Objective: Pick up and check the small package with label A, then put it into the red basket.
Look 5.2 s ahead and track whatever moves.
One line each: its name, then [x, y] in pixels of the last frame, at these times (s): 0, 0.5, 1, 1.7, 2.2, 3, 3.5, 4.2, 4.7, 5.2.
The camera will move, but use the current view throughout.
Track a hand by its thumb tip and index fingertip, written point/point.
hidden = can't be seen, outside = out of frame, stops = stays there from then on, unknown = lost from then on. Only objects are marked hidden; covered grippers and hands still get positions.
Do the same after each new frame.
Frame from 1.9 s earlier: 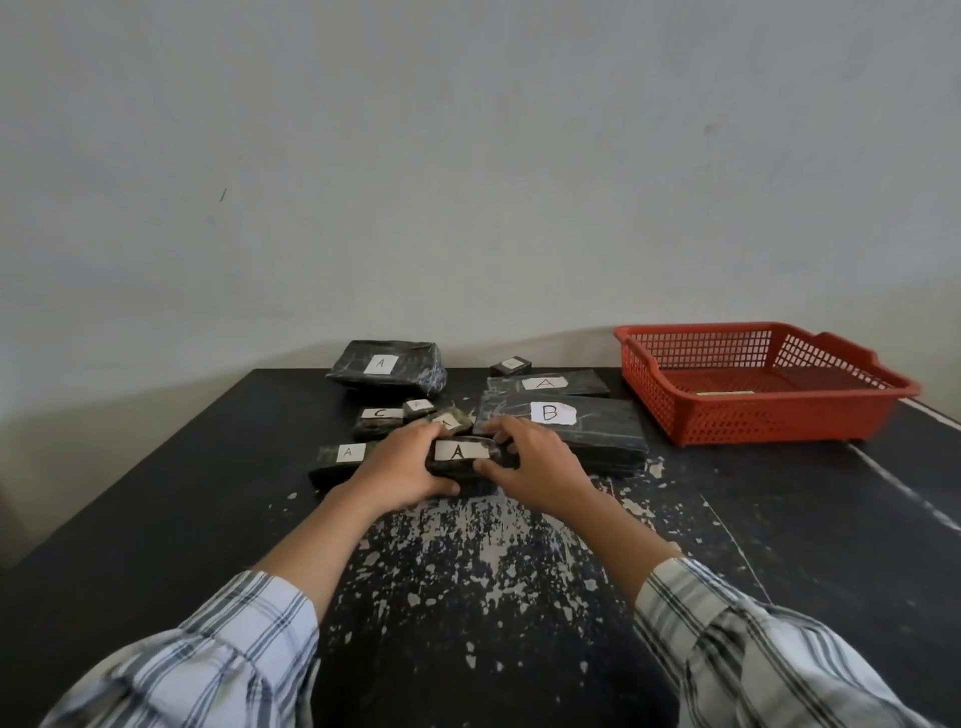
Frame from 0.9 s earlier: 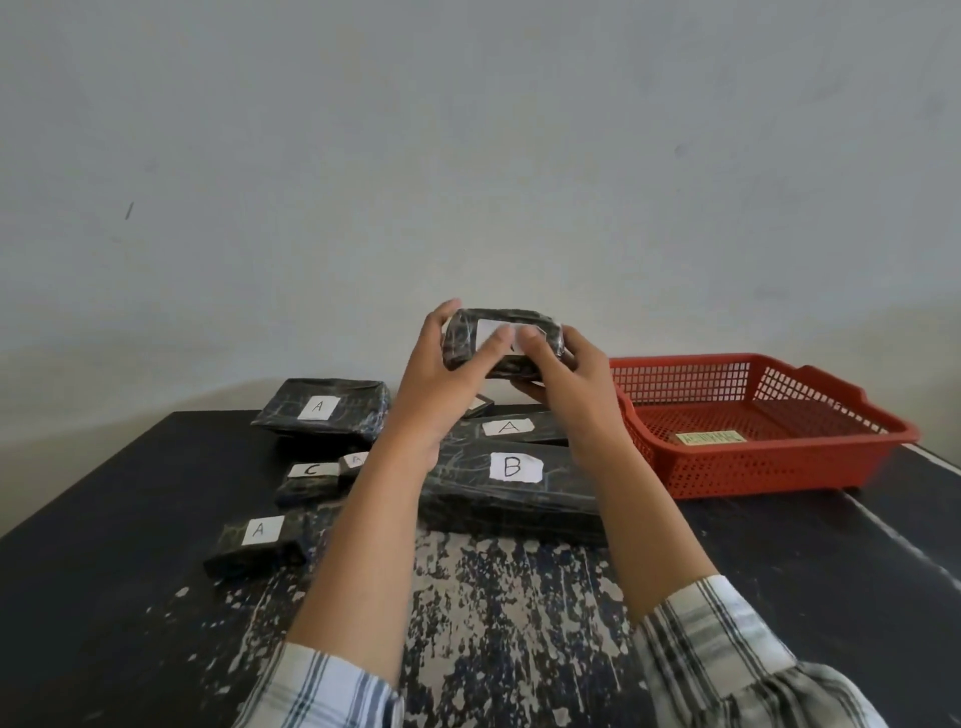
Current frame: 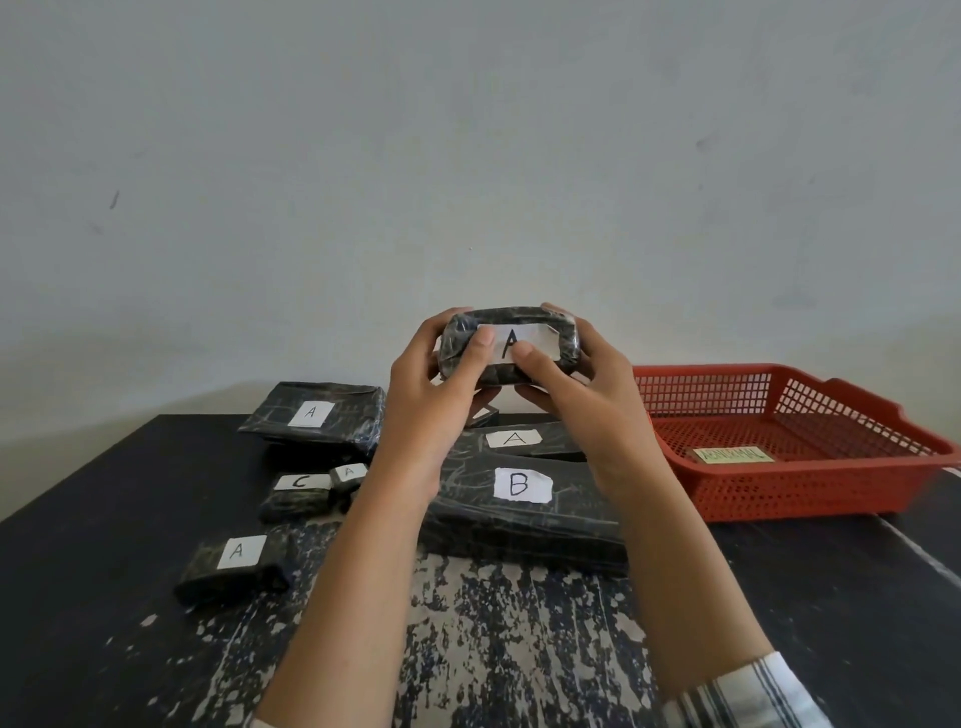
small black wrapped package labeled A: [509, 345] [520, 327] [524, 321] [521, 330] [519, 332] [513, 332] [501, 336] [509, 333] [510, 332] [522, 335]
left hand: [486, 327]/[483, 319] [524, 313]/[488, 279] [513, 313]/[480, 265] [515, 325]/[467, 280] [532, 318]/[490, 291] [498, 340]/[477, 279] [497, 327]/[481, 323] [474, 315]/[481, 324] [504, 337]/[487, 327] [471, 292]/[498, 316]
right hand: [521, 343]/[533, 310] [561, 313]/[543, 304] [552, 333]/[548, 294] [560, 323]/[548, 303] [541, 347]/[555, 307] [531, 336]/[539, 312] [527, 329]/[534, 305] [545, 315]/[539, 311] [529, 335]/[543, 311] [562, 319]/[559, 299]

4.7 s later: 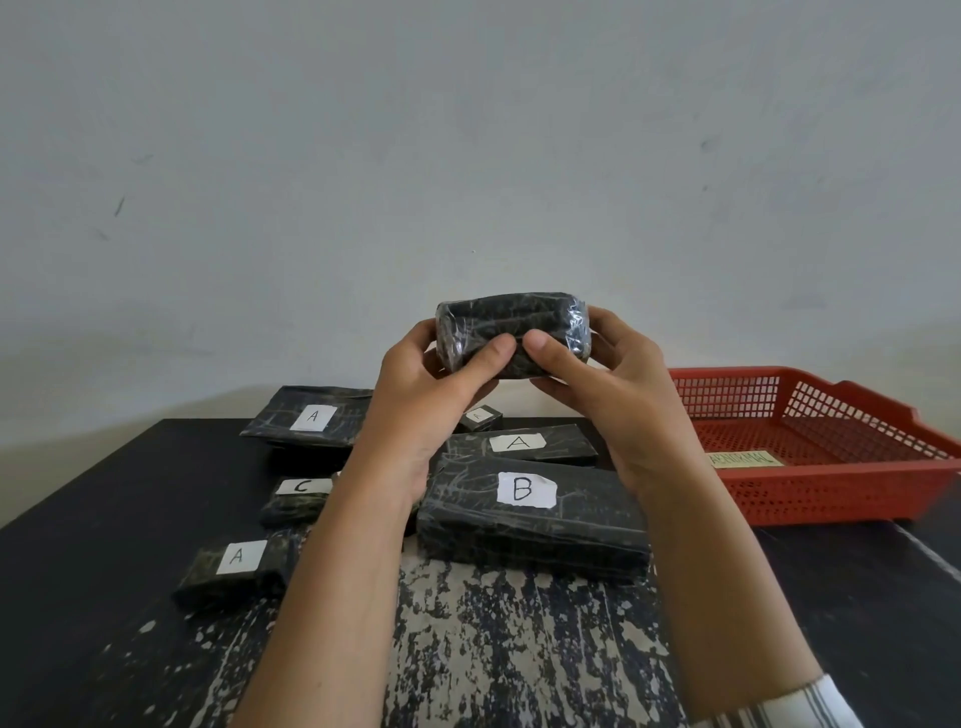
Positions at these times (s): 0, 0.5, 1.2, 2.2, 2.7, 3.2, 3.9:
left hand: [506, 338]/[489, 329] [472, 292]/[500, 317] [495, 333]/[486, 275] [502, 314]/[502, 327] [492, 320]/[493, 334] [489, 336]/[481, 327] [488, 312]/[482, 284]
right hand: [531, 336]/[546, 312] [565, 319]/[562, 299] [529, 323]/[554, 286] [563, 306]/[545, 313] [561, 320]/[540, 313] [540, 337]/[536, 312] [541, 363]/[562, 274]

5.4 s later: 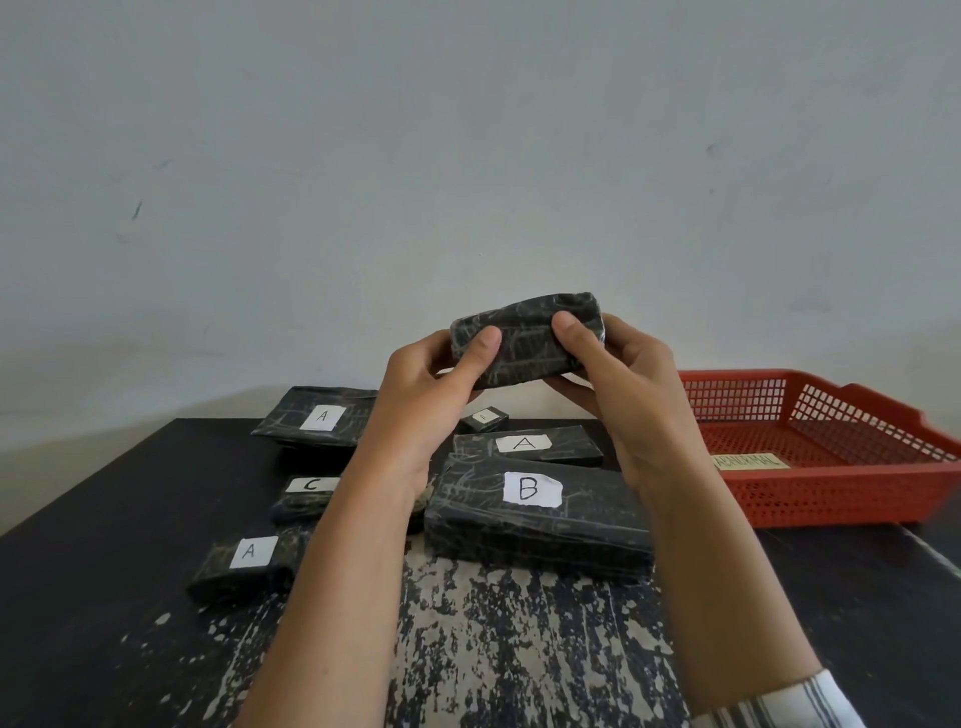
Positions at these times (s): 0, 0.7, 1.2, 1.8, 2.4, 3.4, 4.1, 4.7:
small black wrapped package labeled A: [527, 339] [517, 354] [512, 326] [515, 337] [516, 330] [518, 322] [533, 332] [533, 343]
left hand: [498, 324]/[507, 343] [535, 315]/[504, 341] [521, 309]/[535, 335] [533, 319]/[530, 342] [544, 348]/[526, 334] [513, 361]/[497, 291] [538, 333]/[524, 322] [534, 327]/[520, 315]
right hand: [562, 318]/[549, 319] [526, 381]/[512, 304] [533, 316]/[514, 306] [535, 320]/[520, 328] [530, 328]/[520, 317] [567, 310]/[520, 300] [543, 341]/[529, 320] [540, 341]/[526, 331]

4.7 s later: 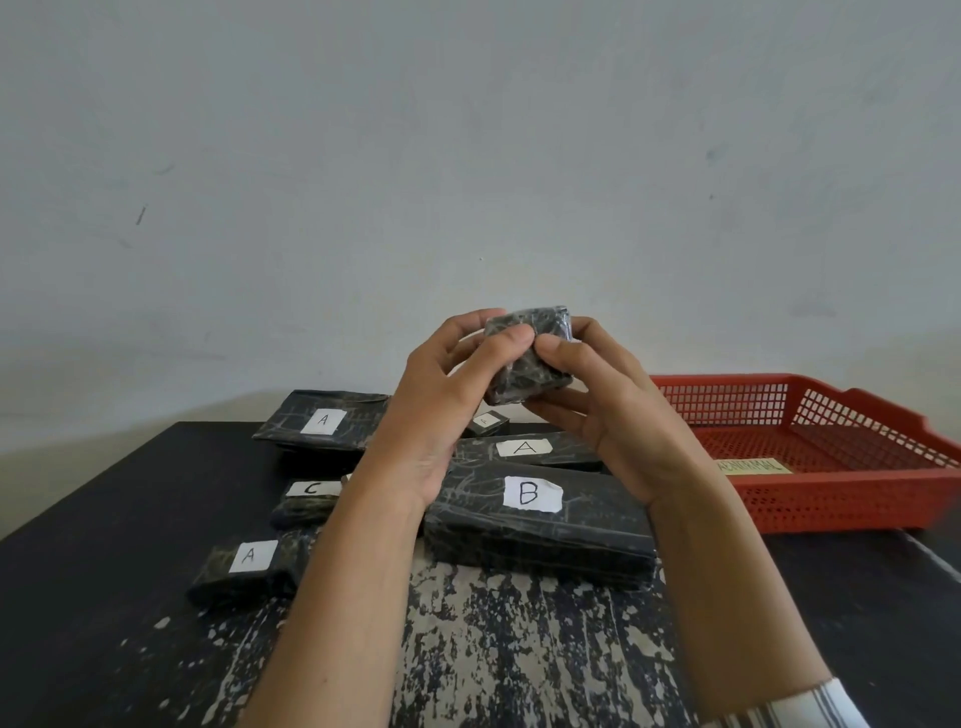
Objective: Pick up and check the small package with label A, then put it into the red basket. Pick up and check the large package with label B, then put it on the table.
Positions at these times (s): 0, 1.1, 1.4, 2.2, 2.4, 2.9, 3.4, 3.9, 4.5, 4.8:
small black wrapped package labeled A: [527, 353] [493, 369] [523, 368] [723, 391] [697, 415] [667, 419] [679, 423] stops
large black wrapped package labeled B: [538, 518] [538, 518] [538, 518] [538, 518] [538, 518] [538, 518] [538, 518] [538, 518] [533, 515] [509, 469]
left hand: [533, 333]/[520, 320] [501, 340]/[453, 341] [524, 322]/[478, 349] [667, 454]/[668, 452] [656, 430]/[649, 433] [662, 436]/[651, 436] [657, 432]/[641, 437] [569, 411]/[561, 418] [454, 475]/[454, 464] [478, 446]/[412, 434]
right hand: [539, 346]/[526, 336] [494, 381]/[519, 311] [521, 386]/[537, 311] [727, 398]/[694, 356] [703, 424]/[661, 386] [673, 432]/[647, 389] [671, 408]/[649, 377] [555, 364]/[541, 347] [504, 573]/[496, 448] [487, 528]/[478, 400]

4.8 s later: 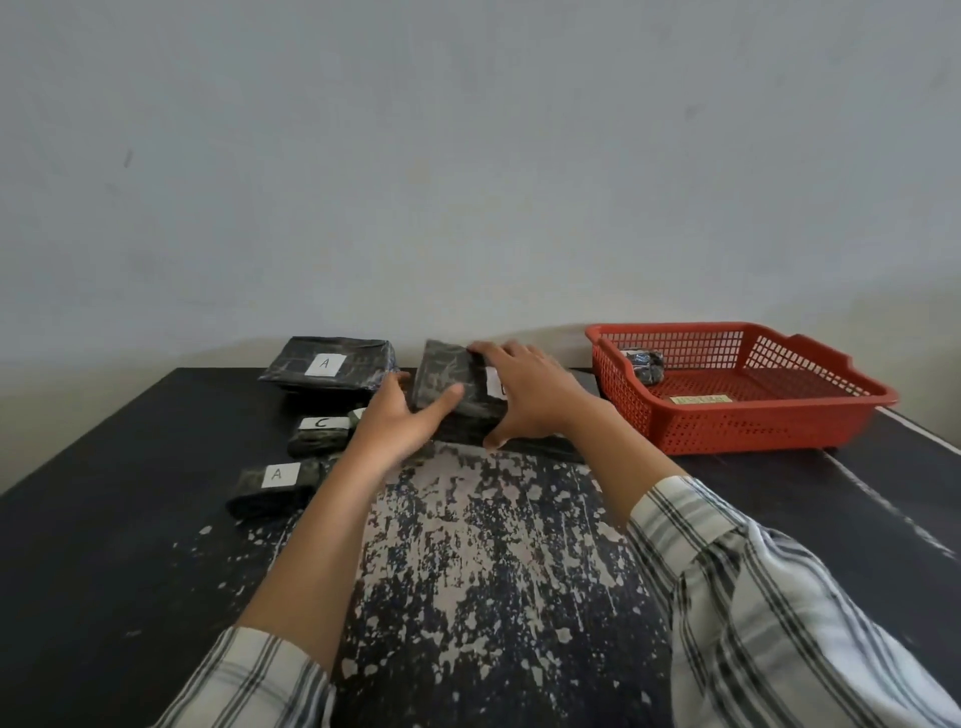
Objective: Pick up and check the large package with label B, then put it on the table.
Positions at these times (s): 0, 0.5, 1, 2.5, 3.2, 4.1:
large black wrapped package labeled B: [503, 398] [472, 281] [486, 265] [489, 307] [495, 310] [492, 270]
left hand: [478, 377]/[415, 371] [419, 282]/[402, 297] [425, 266]/[411, 267] [444, 277]/[389, 298] [429, 262]/[393, 294] [447, 287]/[401, 270]
right hand: [483, 448]/[473, 342] [463, 295]/[542, 192] [522, 273]/[575, 251] [522, 278]/[566, 282] [562, 263]/[559, 288] [575, 241]/[573, 263]

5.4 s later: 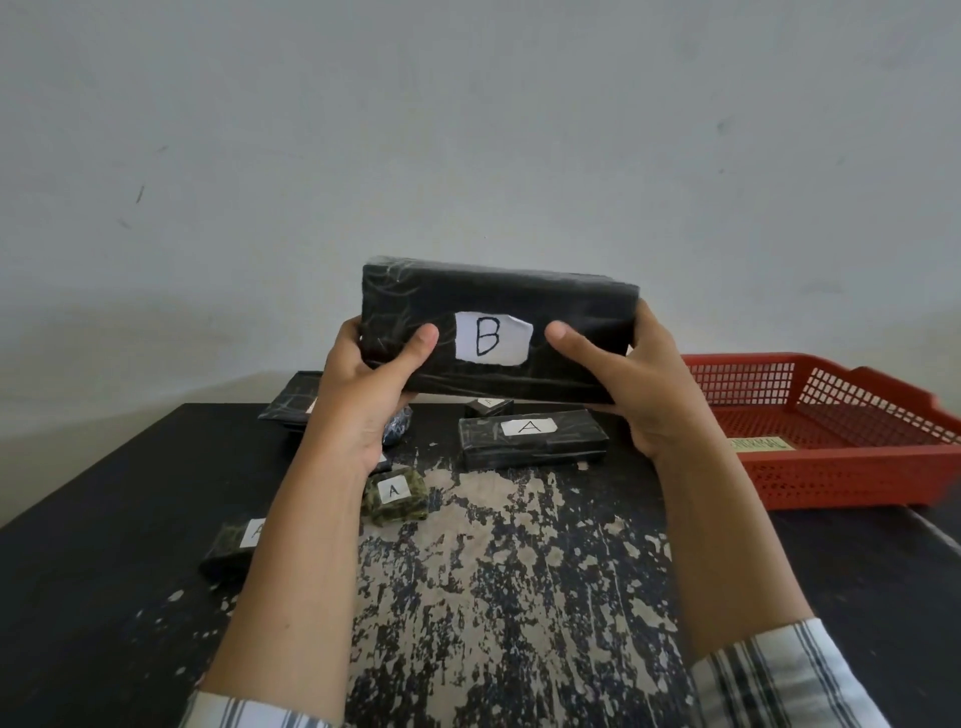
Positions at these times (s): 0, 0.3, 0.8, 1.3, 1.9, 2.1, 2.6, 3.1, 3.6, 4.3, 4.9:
left hand: [435, 329]/[405, 320] [425, 285]/[405, 298] [472, 322]/[411, 311] [477, 321]/[408, 311] [454, 317]/[397, 301] [439, 312]/[391, 304] [444, 329]/[406, 309] [395, 295]/[399, 311] [413, 315]/[418, 324] [485, 331]/[411, 313] [458, 295]/[399, 320]
right hand: [542, 327]/[585, 294] [549, 362]/[605, 279] [525, 320]/[590, 302] [538, 299]/[591, 298] [552, 312]/[588, 293] [561, 312]/[595, 249] [562, 346]/[583, 309] [570, 318]/[588, 281] [540, 346]/[586, 277] [505, 347]/[625, 267] [517, 331]/[641, 267]

